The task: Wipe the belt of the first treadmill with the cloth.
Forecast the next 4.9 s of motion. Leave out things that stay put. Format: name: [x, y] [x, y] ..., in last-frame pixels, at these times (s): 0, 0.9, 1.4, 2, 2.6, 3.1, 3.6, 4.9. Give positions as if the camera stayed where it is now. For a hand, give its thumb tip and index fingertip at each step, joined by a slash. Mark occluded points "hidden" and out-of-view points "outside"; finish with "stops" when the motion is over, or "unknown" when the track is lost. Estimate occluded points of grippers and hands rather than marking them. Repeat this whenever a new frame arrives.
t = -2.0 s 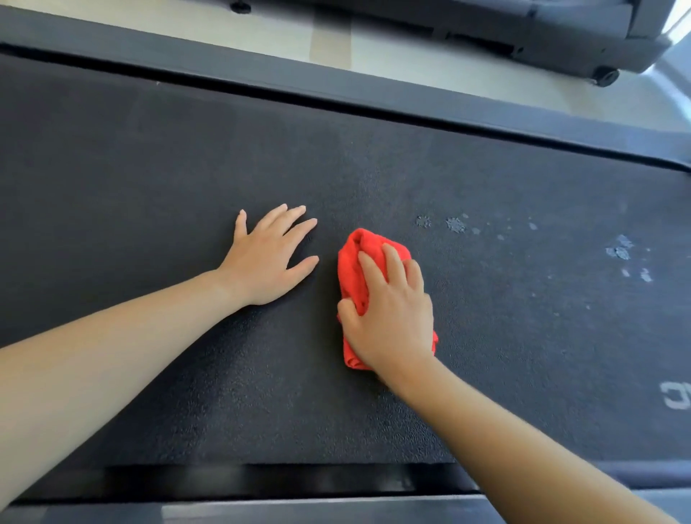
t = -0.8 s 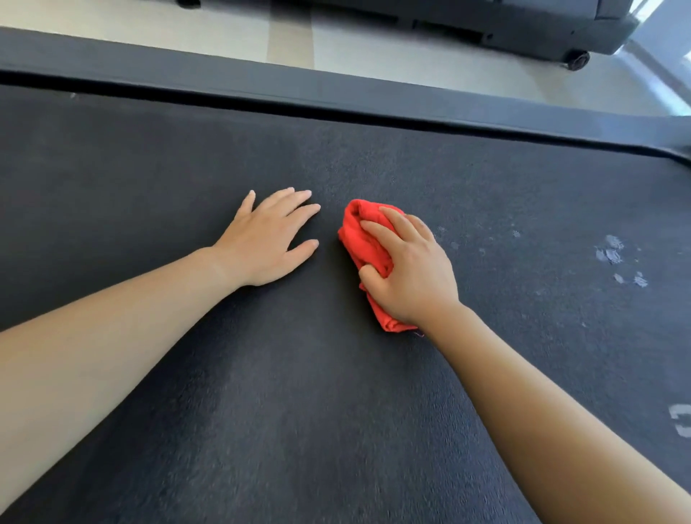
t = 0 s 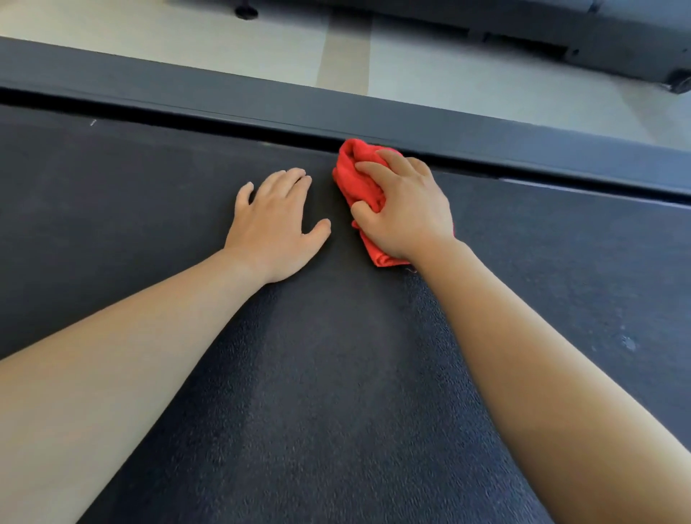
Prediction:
red cloth: [374, 199] [472, 241] [498, 305] outside outside [554, 431] [541, 272] [585, 341]
left hand: [326, 216]/[307, 171] [421, 246]/[409, 200] [420, 248]/[407, 205] [485, 380]/[472, 313] [431, 398]/[449, 347] [457, 363]/[461, 307] [477, 256]/[458, 207] [492, 279]/[479, 240]
right hand: [358, 199]/[359, 161] [458, 233]/[464, 193] [475, 302]/[486, 255] [558, 523]/[581, 442] outside/[515, 472] [523, 416]/[545, 364] [520, 262]/[528, 228] [561, 334]/[572, 283]

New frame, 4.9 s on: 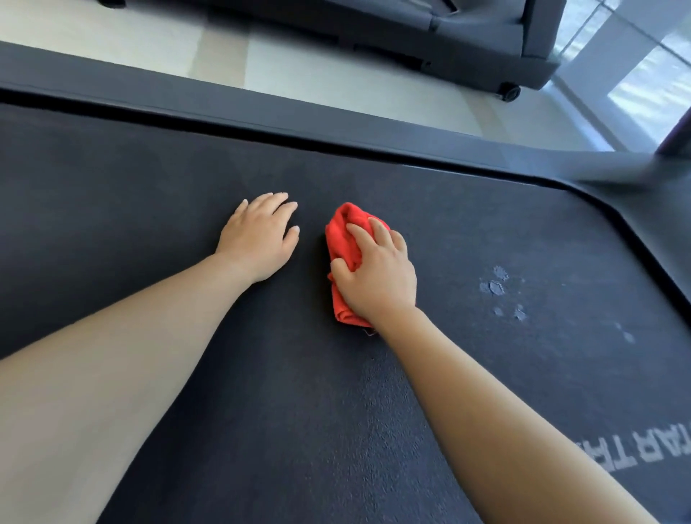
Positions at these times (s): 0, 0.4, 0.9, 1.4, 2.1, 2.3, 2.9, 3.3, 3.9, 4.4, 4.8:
red cloth: [358, 263] [378, 211] [388, 236] [422, 327] [439, 435] [443, 377] [446, 275] [426, 210] [422, 204] [469, 268] [495, 287]
left hand: [295, 225]/[289, 197] [332, 211]/[327, 180] [332, 213]/[326, 185] [368, 277]/[358, 238] [378, 320]/[365, 271] [382, 321]/[368, 271] [398, 249]/[386, 215] [383, 216]/[368, 187] [384, 216]/[368, 187] [405, 240]/[387, 210] [437, 272]/[421, 238]
right hand: [338, 258]/[350, 221] [364, 204]/[370, 179] [369, 231]/[377, 201] [404, 321]/[414, 282] [418, 440]/[430, 381] [422, 374]/[433, 330] [429, 268]/[437, 241] [413, 204]/[416, 184] [409, 197]/[413, 174] [454, 265]/[455, 233] [482, 287]/[483, 254]

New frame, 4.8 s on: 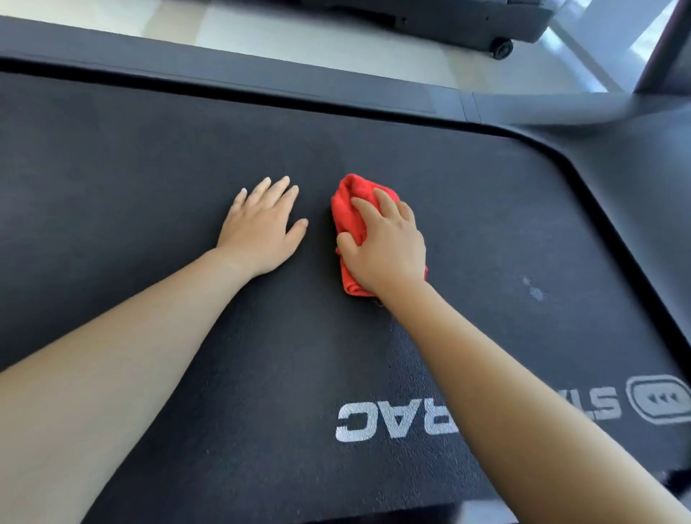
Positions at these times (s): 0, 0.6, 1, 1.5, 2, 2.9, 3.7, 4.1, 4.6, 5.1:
red cloth: [367, 232] [356, 274] [343, 348] [351, 381] [392, 268] [376, 167] [417, 151] [453, 255] [456, 339] [452, 349]
left hand: [303, 217]/[292, 181] [291, 239]/[287, 202] [289, 241]/[286, 205] [293, 256]/[293, 218] [331, 250]/[333, 212] [329, 166]/[318, 137] [382, 167]/[377, 142] [384, 206]/[379, 177] [384, 304]/[375, 261] [382, 301]/[387, 257]
right hand: [346, 231]/[356, 196] [329, 269]/[346, 236] [309, 353]/[332, 304] [325, 389]/[340, 329] [368, 262]/[381, 226] [356, 162]/[365, 135] [403, 145]/[410, 123] [440, 254]/[439, 219] [435, 338]/[447, 293] [431, 345]/[449, 299]

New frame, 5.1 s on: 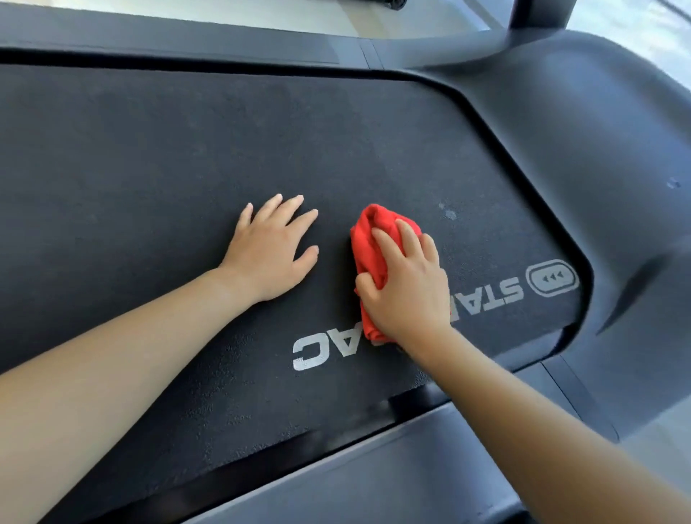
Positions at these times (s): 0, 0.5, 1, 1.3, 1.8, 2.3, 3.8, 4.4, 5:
red cloth: [385, 271] [424, 267] [414, 183] [398, 136] [383, 109] [386, 103] [457, 194] [472, 228] [500, 190]
left hand: [317, 244]/[314, 203] [359, 249]/[360, 212] [369, 172]/[360, 140] [362, 140]/[353, 111] [363, 140]/[352, 111] [363, 125]/[349, 102] [404, 180]/[397, 151] [420, 222]/[414, 189] [443, 209]/[438, 178]
right hand: [366, 271]/[376, 230] [406, 266]/[417, 227] [400, 179]/[404, 149] [384, 130]/[386, 108] [369, 104]/[371, 86] [371, 95]/[374, 79] [439, 189]/[447, 163] [459, 222]/[469, 197] [487, 186]/[495, 162]

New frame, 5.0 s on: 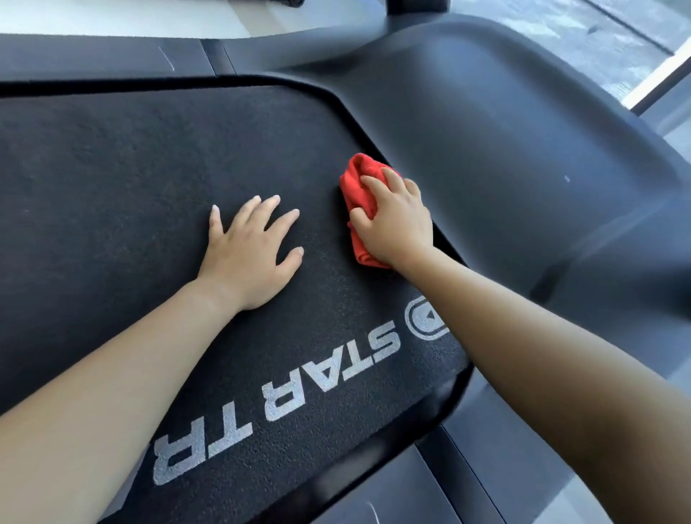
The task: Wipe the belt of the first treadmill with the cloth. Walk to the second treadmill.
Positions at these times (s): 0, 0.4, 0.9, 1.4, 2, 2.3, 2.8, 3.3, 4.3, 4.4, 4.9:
red cloth: [374, 208] [410, 305] [336, 334] [317, 350] [197, 373] outside hidden hidden hidden hidden hidden
left hand: [298, 245]/[293, 205] [314, 281]/[305, 235] [243, 306]/[260, 264] [225, 310]/[243, 269] [94, 340]/[112, 286] outside unknown
right hand: [355, 207]/[364, 176] [385, 302]/[402, 262] [306, 328]/[324, 277] [265, 363]/[301, 291] [157, 390]/[163, 314] outside unknown

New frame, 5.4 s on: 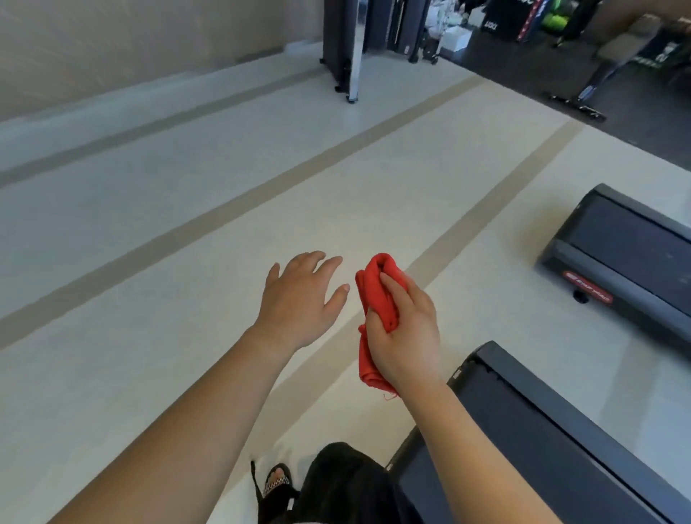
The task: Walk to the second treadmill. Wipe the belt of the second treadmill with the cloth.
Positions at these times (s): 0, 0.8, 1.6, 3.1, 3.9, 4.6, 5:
red cloth: [380, 318] [614, 163] [670, 115] [604, 230] [607, 231] [605, 228] [602, 224]
left hand: [344, 283]/[339, 254] [592, 129]/[588, 123] [662, 96]/[664, 96] [617, 215]/[620, 214] [601, 220]/[606, 219] [596, 215]/[600, 211] [595, 209]/[596, 203]
right hand: [375, 306]/[383, 264] [614, 153]/[630, 139] [674, 107]/[687, 107] [600, 228]/[608, 225] [600, 225]/[610, 226] [598, 223]/[607, 221] [596, 219]/[604, 217]

